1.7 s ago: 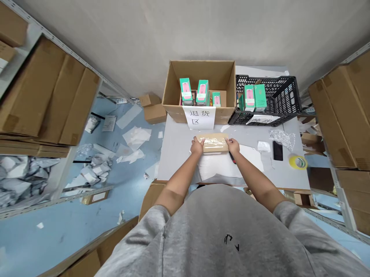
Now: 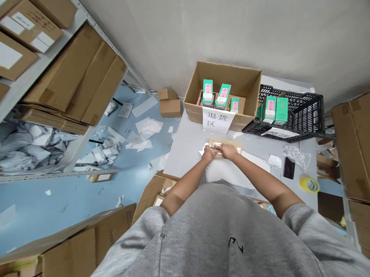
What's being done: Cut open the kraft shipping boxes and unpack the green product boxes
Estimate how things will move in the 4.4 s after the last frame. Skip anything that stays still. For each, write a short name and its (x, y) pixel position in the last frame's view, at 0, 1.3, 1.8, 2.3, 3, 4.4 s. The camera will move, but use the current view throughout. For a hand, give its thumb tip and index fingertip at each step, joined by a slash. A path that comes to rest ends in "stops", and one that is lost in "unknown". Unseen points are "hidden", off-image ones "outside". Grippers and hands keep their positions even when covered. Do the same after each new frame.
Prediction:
red and black utility knife: hidden (254, 153) (243, 156) (242, 154) hidden (237, 160)
left hand: (218, 151)/(210, 147) (216, 151)/(207, 144) (229, 150)/(232, 139) (232, 150)/(234, 141) (236, 149)/(237, 141) (239, 150)/(237, 140)

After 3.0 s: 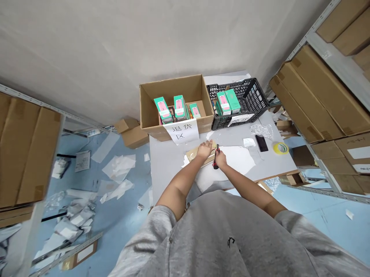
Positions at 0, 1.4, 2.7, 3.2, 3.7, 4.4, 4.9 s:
red and black utility knife: hidden (218, 158) (225, 154) (226, 156) (228, 159) (217, 157) (219, 152)
left hand: (213, 148)/(211, 141) (216, 148)/(211, 140) (219, 154)/(215, 152) (219, 154)/(216, 154) (218, 153)/(214, 151) (201, 150)/(186, 151) (191, 157)/(182, 160)

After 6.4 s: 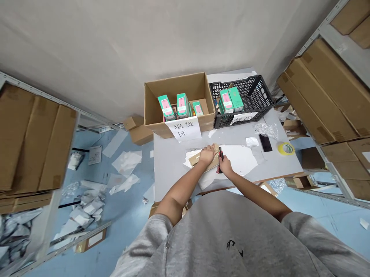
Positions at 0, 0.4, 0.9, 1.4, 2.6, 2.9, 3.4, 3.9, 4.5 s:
red and black utility knife: (220, 159) (220, 161) (227, 150) (222, 144) (228, 155) (228, 159) (228, 160) (228, 160) (225, 150)
left hand: (216, 152)/(214, 144) (217, 151)/(214, 145) (219, 155)/(214, 146) (224, 164)/(218, 155) (221, 157)/(217, 155) (220, 158)/(219, 155) (219, 156)/(219, 155) (219, 154)/(218, 153) (202, 156)/(198, 148)
right hand: (219, 156)/(218, 158) (218, 156)/(218, 158) (224, 151)/(224, 152) (217, 150)/(222, 147) (226, 153)/(225, 149) (228, 159)/(226, 153) (226, 159)/(225, 155) (226, 158)/(225, 154) (224, 157)/(224, 148)

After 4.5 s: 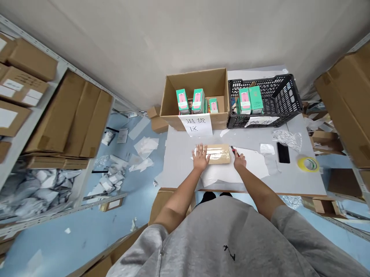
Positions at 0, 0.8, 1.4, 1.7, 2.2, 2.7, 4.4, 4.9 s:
red and black utility knife: (235, 152) hidden hidden (236, 165) stops
green product box: hidden hidden (210, 158) (210, 158) (210, 158) (210, 158) (205, 146) (209, 148)
left hand: (209, 154)/(207, 145) (205, 153)/(203, 144) (204, 151)/(203, 145) (200, 141)/(197, 138) (205, 152)/(202, 142) (193, 153)/(194, 147) (204, 140)/(206, 140) unknown
right hand: (233, 159)/(235, 150) (225, 161)/(224, 154) (224, 159)/(225, 155) (222, 157)/(224, 146) (236, 153)/(237, 142) (221, 167)/(222, 144) (208, 146)/(212, 135) (212, 146)/(214, 137)

